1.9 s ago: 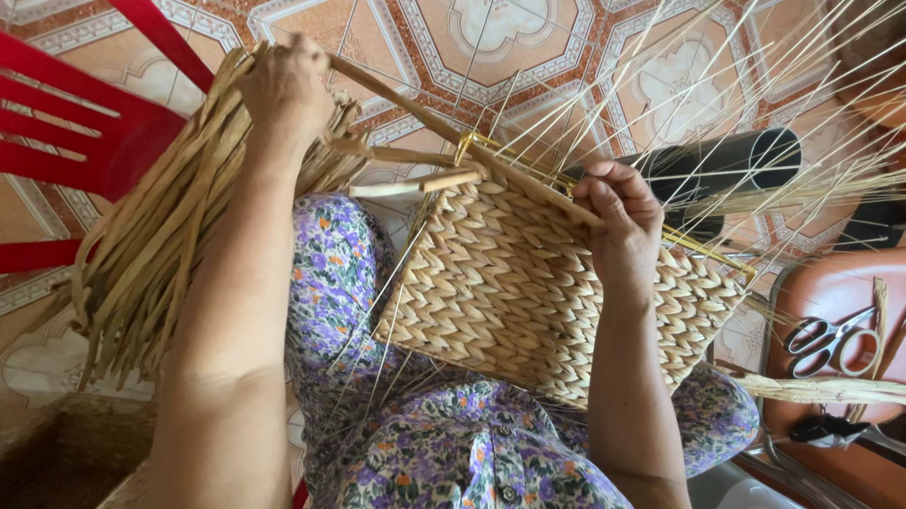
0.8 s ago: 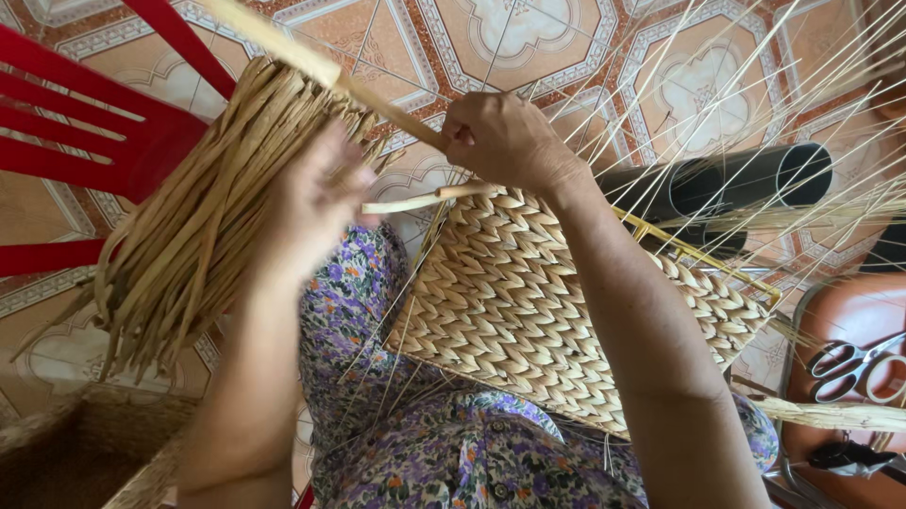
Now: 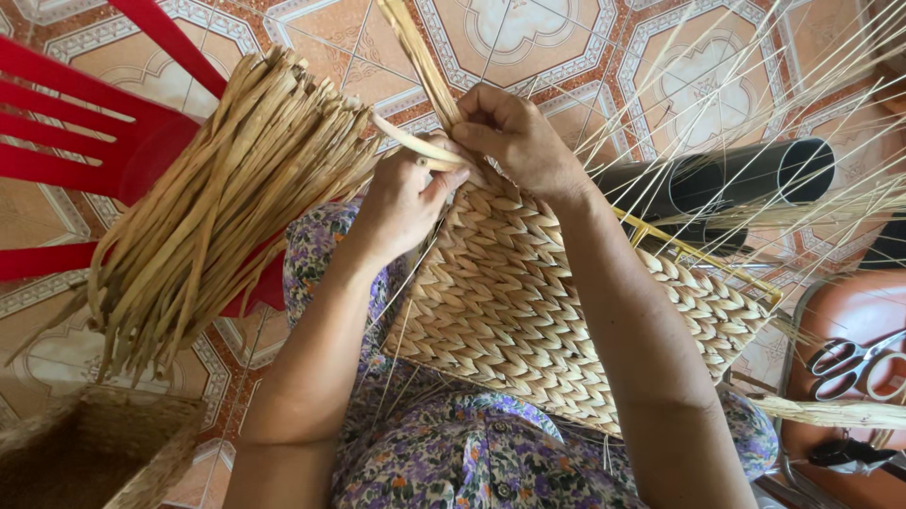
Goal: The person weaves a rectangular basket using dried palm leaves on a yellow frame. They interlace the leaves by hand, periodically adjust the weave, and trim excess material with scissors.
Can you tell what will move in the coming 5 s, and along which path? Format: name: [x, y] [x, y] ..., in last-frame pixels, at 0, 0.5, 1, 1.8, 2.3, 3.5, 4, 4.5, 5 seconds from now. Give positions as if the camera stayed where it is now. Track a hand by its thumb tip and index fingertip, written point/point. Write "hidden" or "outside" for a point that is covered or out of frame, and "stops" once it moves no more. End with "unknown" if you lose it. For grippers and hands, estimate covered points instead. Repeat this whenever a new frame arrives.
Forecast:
wide dried leaf strip with pale end: [406, 35] [360, 55] [411, 89] [427, 90] [407, 71] [419, 58] [707, 302] [736, 274] [663, 283]
left hand: [465, 165]/[459, 161] [452, 166]/[451, 171] [472, 165]/[485, 166] [479, 170]/[490, 169] [478, 171]/[487, 162] [457, 157]/[481, 137] [498, 164]/[494, 162] [507, 159]/[493, 157] [499, 144]/[504, 159]
right hand: [456, 129]/[458, 129] [450, 148]/[442, 143] [512, 147]/[475, 137] [538, 162]/[520, 156] [511, 167]/[514, 161] [489, 197]/[500, 205] [534, 176]/[530, 157] [505, 181]/[486, 170] [592, 246]/[587, 256]

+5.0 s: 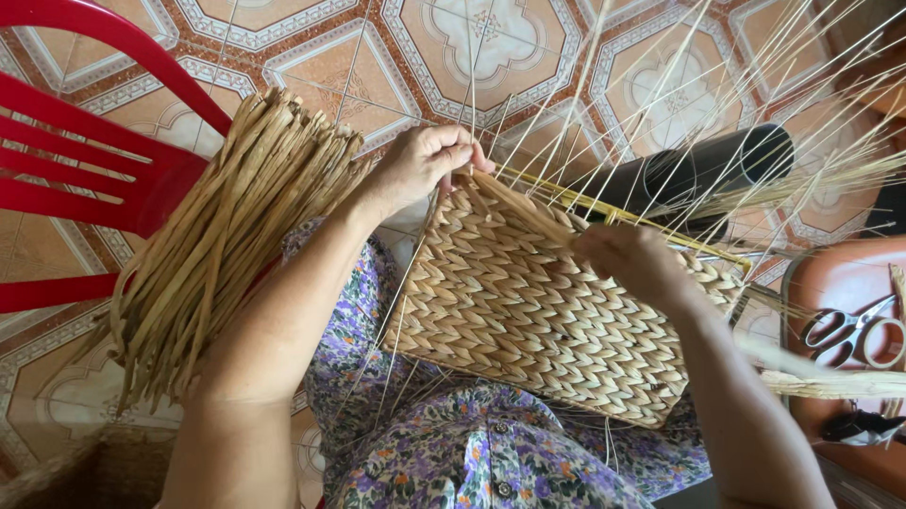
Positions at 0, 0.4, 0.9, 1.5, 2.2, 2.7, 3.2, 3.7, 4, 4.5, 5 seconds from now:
wide dried leaf strip with pale end: [637, 269] [637, 312] [638, 316] [642, 320] [624, 321] [588, 307] [605, 380] [634, 356] stops
long thin dried leaf strip: hidden hidden hidden hidden hidden hidden hidden [436, 219] [724, 299] [705, 283] [682, 264]
left hand: [476, 155]/[482, 169] [478, 158]/[483, 168] [482, 165]/[483, 169] [491, 158]/[495, 162] [447, 177]/[440, 183] [318, 154]/[323, 150] [264, 199]/[258, 197] [404, 237]/[399, 234] [477, 216]/[476, 202] [492, 185]/[483, 166] [497, 182]/[503, 177]
right hand: [573, 244]/[570, 254] [491, 214]/[494, 199] [500, 167]/[499, 165] [518, 197]/[525, 195] [514, 195]/[531, 207] [600, 288]/[589, 290] [622, 373]/[607, 363] [571, 282]/[566, 235] [701, 287]/[694, 280] [726, 285]/[729, 278] [537, 192]/[542, 184]

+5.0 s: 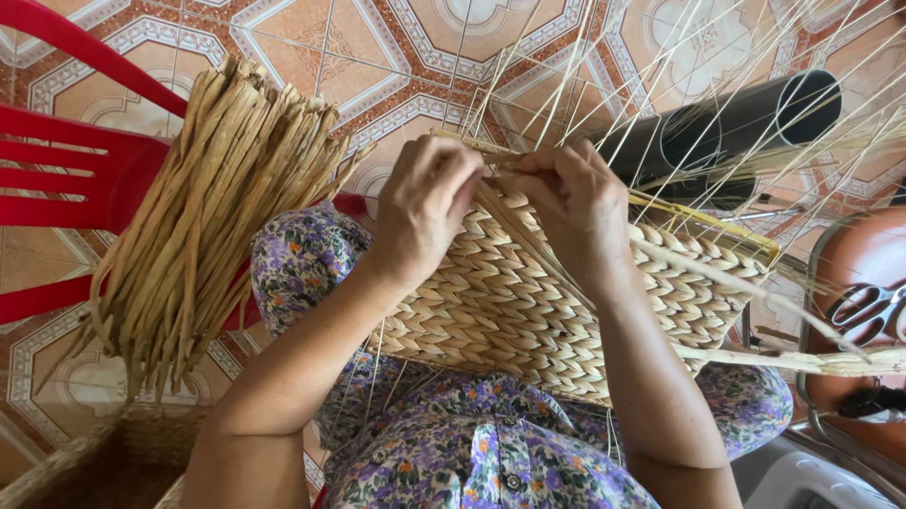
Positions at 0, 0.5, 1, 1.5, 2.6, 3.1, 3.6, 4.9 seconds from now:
wide dried leaf strip with pale end: [587, 301] [587, 301] [587, 301] [587, 301] [723, 81] [710, 167] [650, 262] [662, 319]
long thin dried leaf strip: [679, 262] [693, 242] [682, 270] [652, 297] [685, 351] [542, 311] [545, 352] [658, 144]
left hand: [476, 169]/[479, 164] [470, 183]/[464, 181] [468, 177]/[458, 174] [474, 178]/[464, 175] [484, 168]/[487, 163] [488, 167]/[494, 164] [510, 185]/[519, 188] [503, 174]/[512, 172]
right hand: [519, 178]/[524, 169] [503, 175]/[505, 148] [521, 173]/[527, 163] [486, 173]/[502, 168] [507, 194]/[521, 180] [546, 156]/[545, 154] [582, 230]/[602, 208] [592, 175]/[582, 175]

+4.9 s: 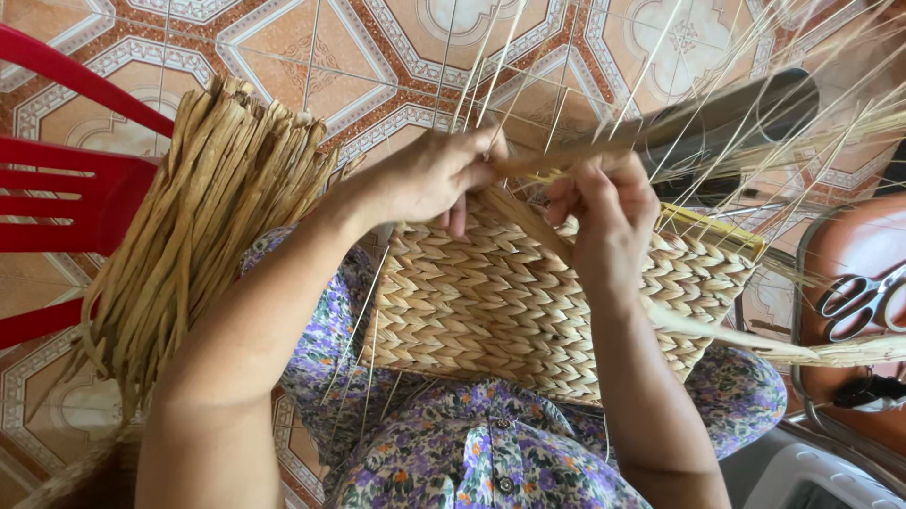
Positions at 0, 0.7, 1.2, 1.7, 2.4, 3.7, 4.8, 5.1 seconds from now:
wide dried leaf strip with pale end: [651, 311] [618, 295] [671, 228] [695, 83] [672, 264] [627, 296] [642, 153] [681, 192]
long thin dried leaf strip: [637, 137] [702, 326] [679, 319] [656, 313] [591, 300] [677, 270] [744, 269] [633, 282]
left hand: [486, 174]/[495, 172] [503, 152]/[505, 149] [526, 194]/[524, 184] [510, 172]/[511, 171] [495, 161]/[490, 147] [538, 195]/[542, 199] [542, 189]/[544, 181] [547, 181]/[547, 187]
right hand: [573, 171]/[563, 171] [579, 219]/[594, 217] [593, 208]/[602, 199] [570, 175]/[563, 177] [596, 228]/[613, 217] [600, 223]/[619, 206] [607, 167]/[599, 160] [627, 214]/[626, 190]

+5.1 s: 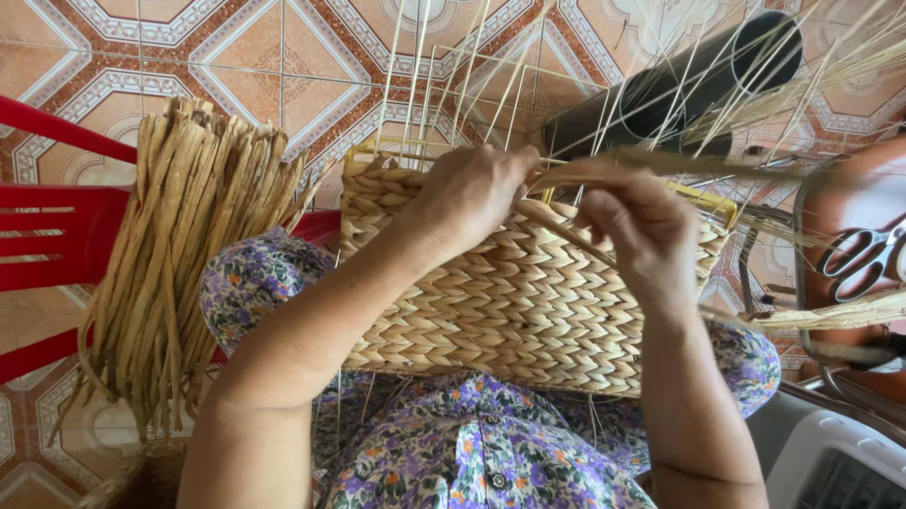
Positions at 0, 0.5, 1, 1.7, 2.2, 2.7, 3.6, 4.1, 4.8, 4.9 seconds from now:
wide dried leaf strip with pale end: [651, 165] [677, 189] [643, 178] [614, 83] [543, 106] [417, 111] [522, 161] [619, 181] [587, 176] [585, 192]
long thin dried leaf strip: [616, 264] [618, 270] [632, 214] [534, 379] [592, 348] [610, 339] [623, 329] [642, 302] [616, 302] [629, 325]
left hand: [515, 170]/[515, 177] [527, 169]/[533, 166] [545, 200]/[539, 186] [529, 177]/[521, 168] [539, 243]/[530, 231] [544, 214]/[529, 210] [526, 197]/[511, 184] [536, 190]/[526, 183] [536, 198]/[537, 198] [543, 212]/[532, 211]
right hand: [590, 198]/[587, 173] [596, 226]/[615, 219] [619, 226]/[616, 213] [537, 460]/[526, 381] [536, 175]/[545, 166] [552, 147]/[553, 148] [562, 163]/[564, 169] [612, 168]/[608, 169] [742, 206]/[739, 199] [696, 260]/[704, 248]

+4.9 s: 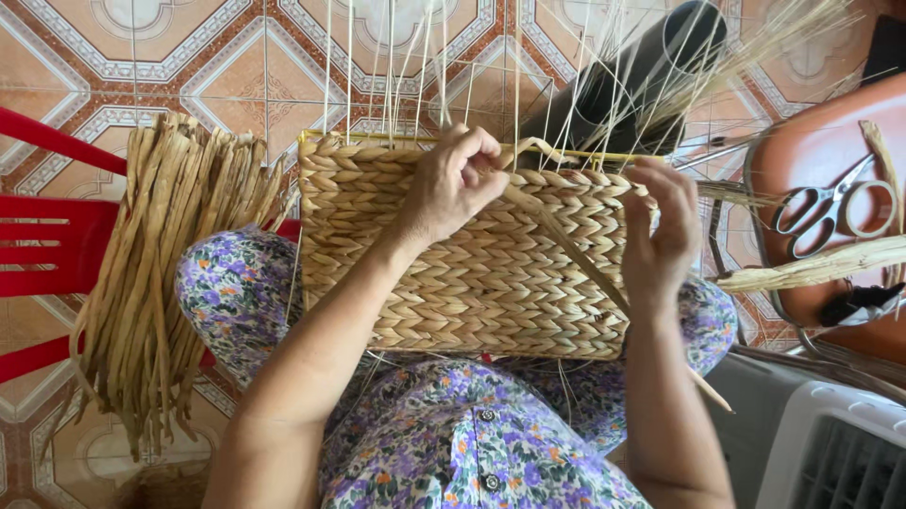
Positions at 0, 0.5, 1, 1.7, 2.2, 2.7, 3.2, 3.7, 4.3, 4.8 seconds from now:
wide dried leaf strip with pale end: [535, 144] [531, 144] [356, 125] [611, 201] [614, 197] [549, 184] [621, 226] [555, 205] [614, 202] [619, 187]
long thin dried leaf strip: [595, 271] [567, 274] [567, 274] [567, 274] [563, 273] [663, 88] [655, 159] [663, 207] [626, 215] [597, 221]
left hand: [500, 167]/[491, 168] [499, 137]/[489, 147] [452, 99]/[479, 92] [477, 157]/[475, 147] [476, 171]/[511, 160] [515, 157]/[512, 157] [509, 155]/[516, 164] [515, 143]/[520, 156] [517, 154]/[522, 154] [537, 148]/[531, 155]
right hand: [636, 188]/[640, 175] [629, 231]/[650, 205] [629, 238]/[654, 213] [639, 210]/[627, 200] [564, 261]/[567, 250] [555, 168]/[555, 167] [580, 172]/[565, 178] [565, 224]/[541, 208] [555, 154]/[550, 160] [596, 195]/[615, 193]

